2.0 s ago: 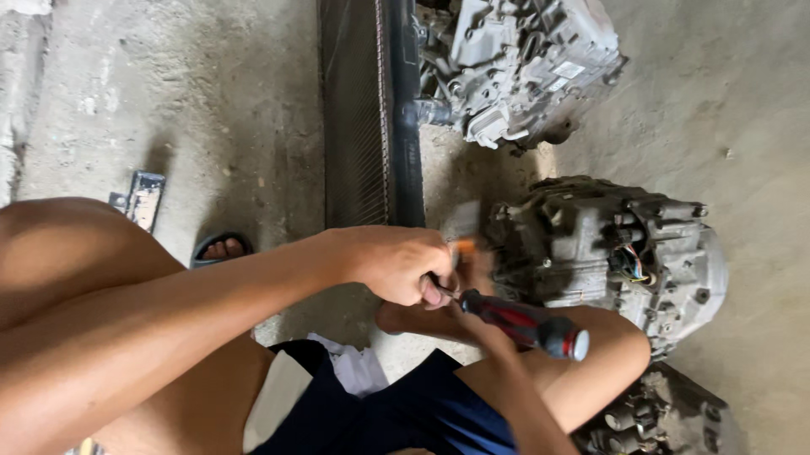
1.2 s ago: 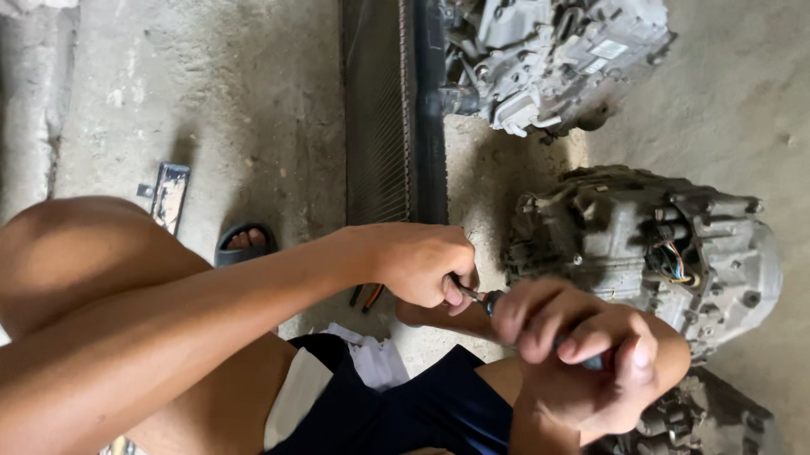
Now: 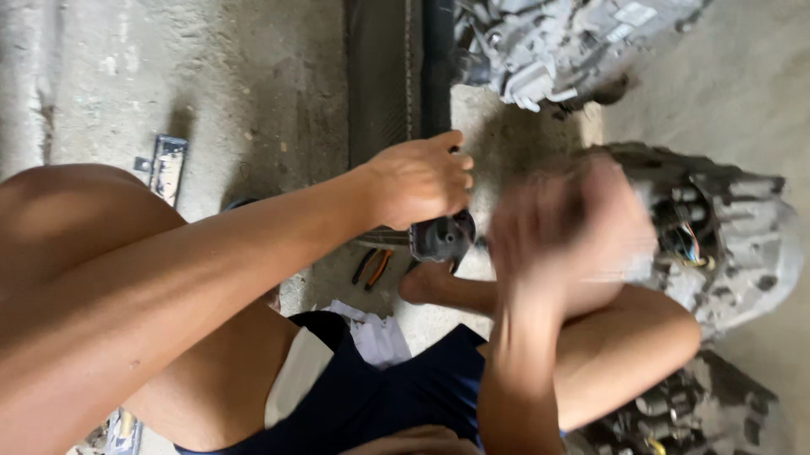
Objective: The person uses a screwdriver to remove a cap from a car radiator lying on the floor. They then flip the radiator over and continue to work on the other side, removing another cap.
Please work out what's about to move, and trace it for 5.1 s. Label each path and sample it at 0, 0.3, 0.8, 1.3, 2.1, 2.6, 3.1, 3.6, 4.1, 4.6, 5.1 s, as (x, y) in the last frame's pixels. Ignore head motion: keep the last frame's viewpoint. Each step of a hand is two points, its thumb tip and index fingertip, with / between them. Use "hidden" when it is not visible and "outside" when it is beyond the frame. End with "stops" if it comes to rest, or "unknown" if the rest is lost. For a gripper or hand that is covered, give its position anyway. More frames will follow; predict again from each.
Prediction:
screwdriver with red and black handle: (519, 234) (536, 302) (516, 303) (508, 262) (528, 290) (510, 256) (502, 246) (517, 264) (519, 252) (500, 223) (518, 244)
right hand: (626, 168)/(559, 216) (694, 339)/(597, 339) (625, 371)/(567, 360) (640, 246)/(563, 290) (701, 341)/(596, 331) (693, 250)/(569, 258) (640, 220)/(543, 243) (677, 265)/(580, 282) (665, 229)/(587, 253) (630, 163)/(553, 205) (657, 209)/(578, 247)

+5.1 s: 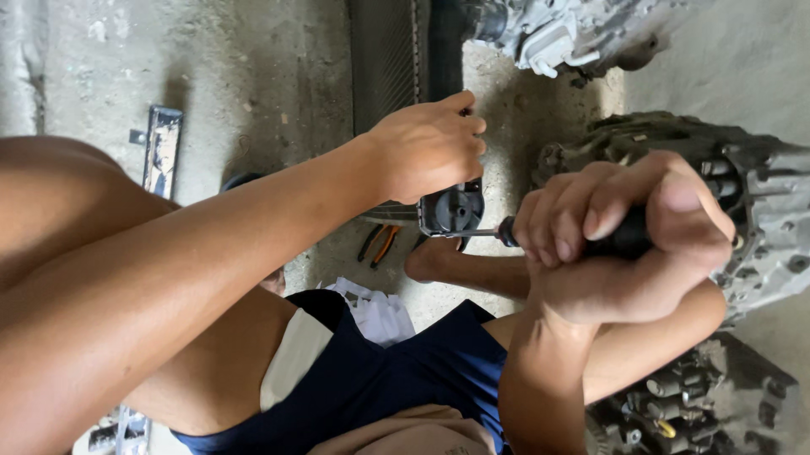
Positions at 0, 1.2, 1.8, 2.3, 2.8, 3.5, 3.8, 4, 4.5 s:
car radiator with black plastic tank: (410, 82) (408, 90) (410, 82) (407, 85) (408, 86) (406, 72) (413, 46) (425, 7) outside
screwdriver with red and black handle: (532, 233) (539, 234) (542, 232) (529, 239) (526, 239) (520, 211) (752, 226) outside outside
left hand: (429, 180)/(442, 175) (425, 175)/(438, 175) (426, 173)/(440, 176) (435, 179)/(441, 176) (434, 179)/(439, 178) (428, 181)/(443, 178) (408, 181)/(448, 171) (388, 165)/(467, 143) outside
right hand: (698, 195)/(600, 237) (732, 207)/(621, 240) (727, 201)/(617, 237) (704, 216)/(605, 253) (704, 213)/(602, 261) (655, 163)/(566, 215) outside outside/(772, 67) outside

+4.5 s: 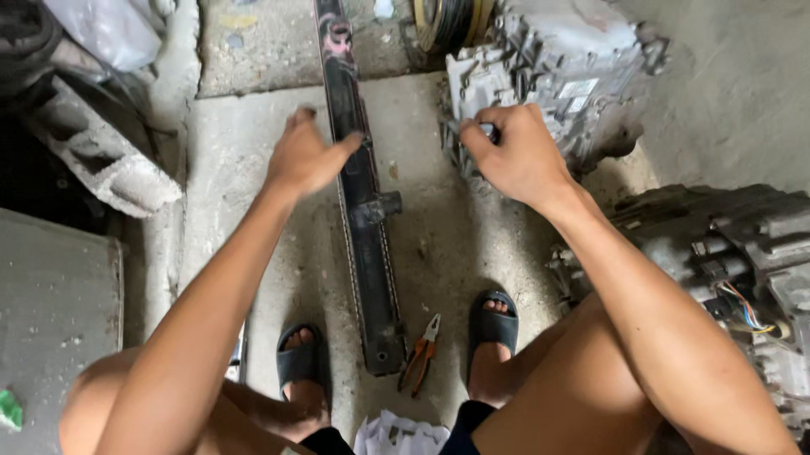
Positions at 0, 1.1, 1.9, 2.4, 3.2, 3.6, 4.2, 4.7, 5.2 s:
car radiator with black plastic tank: (358, 183) (361, 203) (363, 216) (358, 207) (364, 219) (368, 225) (363, 205) (356, 213) (362, 216)
screwdriver with red and black handle: (489, 133) (456, 306) (466, 314) (439, 322) (448, 326) (453, 330) (453, 317) (443, 326) (453, 335)
left hand: (358, 141)/(306, 111) (414, 345)/(357, 316) (414, 345)/(366, 318) (419, 336)/(371, 305) (425, 343)/(375, 295) (428, 340)/(378, 296) (436, 337)/(385, 295) (426, 333)/(380, 295) (432, 338)/(380, 296)
right hand: (471, 126)/(474, 134) (371, 367)/(428, 335) (389, 364)/(422, 336) (383, 369)/(418, 333) (416, 364)/(438, 330) (425, 365)/(441, 340) (421, 352)/(450, 341) (410, 359)/(437, 345) (422, 356)/(438, 324)

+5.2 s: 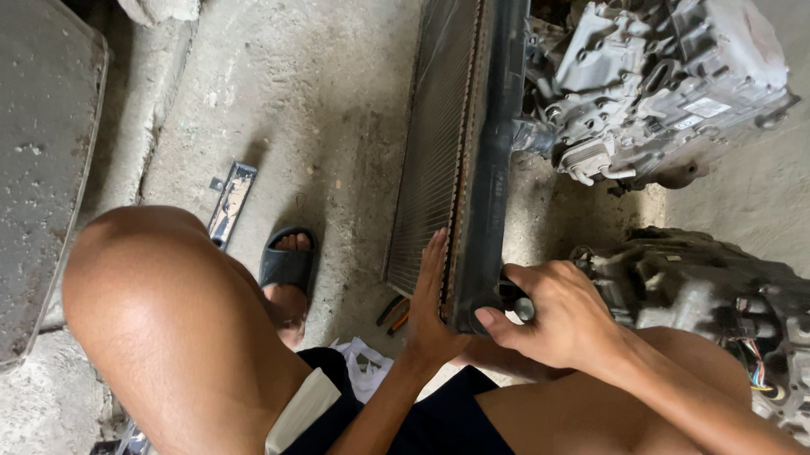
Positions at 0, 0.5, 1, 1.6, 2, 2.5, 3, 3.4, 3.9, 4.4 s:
car radiator with black plastic tank: (459, 145) (468, 142) (466, 146) (469, 123) (475, 108) (439, 107) (444, 104) (452, 103) (474, 90) (474, 90)
screwdriver with red and black handle: (520, 306) (548, 303) (536, 304) (544, 292) (615, 256) (604, 269) (608, 277) (617, 277) (604, 257) (557, 183)
left hand: (491, 301)/(450, 239) (496, 301)/(452, 238) (496, 301)/(456, 238) (454, 312)/(427, 244) (439, 90)/(392, 28) (501, 4)/outside (492, 18)/outside (491, 14)/outside outside (453, 8)/(441, 70)
right hand: (484, 316)/(499, 289) (508, 321)/(523, 298) (498, 323)/(520, 287) (513, 287)/(521, 275) (519, 250)/(539, 258) (519, 260)/(543, 277) (522, 270)/(545, 281) (533, 268)/(551, 280) (529, 241)/(540, 246) (551, 86)/(506, 123)

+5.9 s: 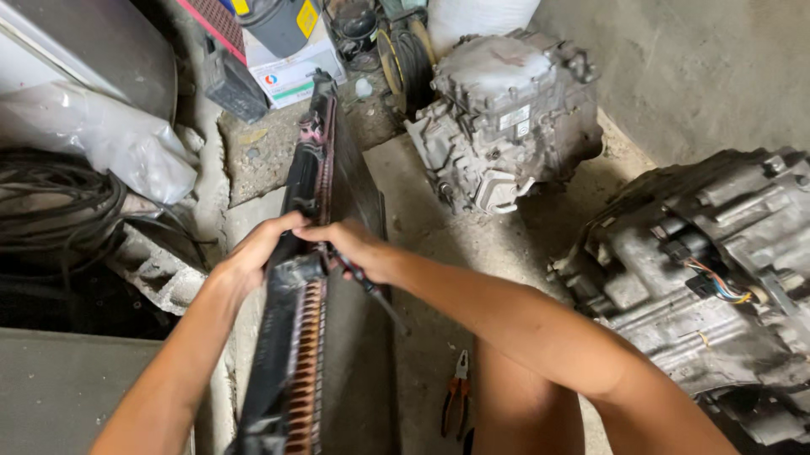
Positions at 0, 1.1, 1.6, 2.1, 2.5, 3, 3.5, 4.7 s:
car radiator with black plastic tank: (323, 272) (302, 297) (321, 312) (369, 314) (367, 319) (356, 313) (355, 300) (368, 268)
screwdriver with red and black handle: (362, 281) (276, 337) (273, 397) (300, 387) (304, 380) (319, 366) (340, 340) (339, 306)
left hand: (306, 218)/(319, 233) (230, 326)/(233, 310) (196, 384)/(215, 342) (246, 387)/(286, 329) (272, 386)/(309, 323) (288, 356)/(318, 321) (286, 331)/(302, 316) (281, 282)/(301, 268)
right hand: (299, 232)/(311, 251) (231, 368)/(246, 322) (215, 416)/(260, 369) (256, 386)/(299, 349) (273, 369)/(311, 346) (293, 345)/(318, 329) (316, 318)/(322, 324) (318, 276)/(324, 281)

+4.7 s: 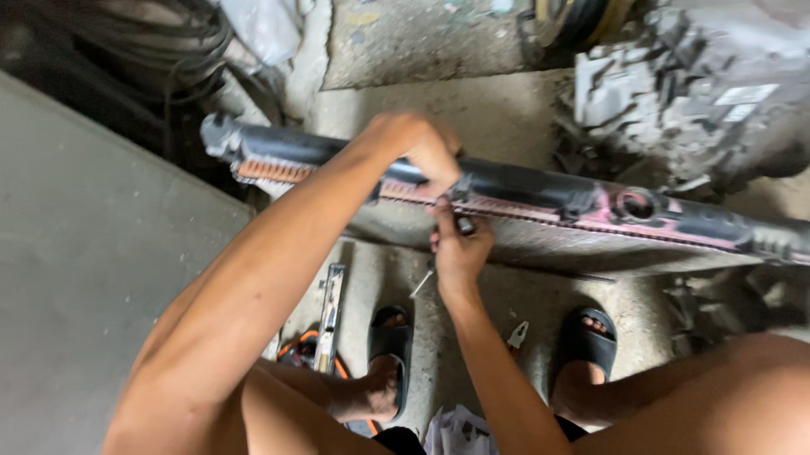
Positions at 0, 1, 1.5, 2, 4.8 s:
car radiator with black plastic tank: (513, 215) (468, 226) (447, 220) (447, 219) (473, 213)
screwdriver with red and black handle: (451, 240) (414, 262) (437, 302) (674, 155) hidden
left hand: (414, 194)/(429, 186) (367, 227)/(392, 214) (375, 215)/(404, 194) (389, 204)/(416, 159) (416, 218)/(402, 180)
right hand: (441, 200)/(442, 208) (394, 223)/(392, 229) (403, 268)/(411, 262) (624, 192)/(637, 167) (710, 240)/(741, 214)

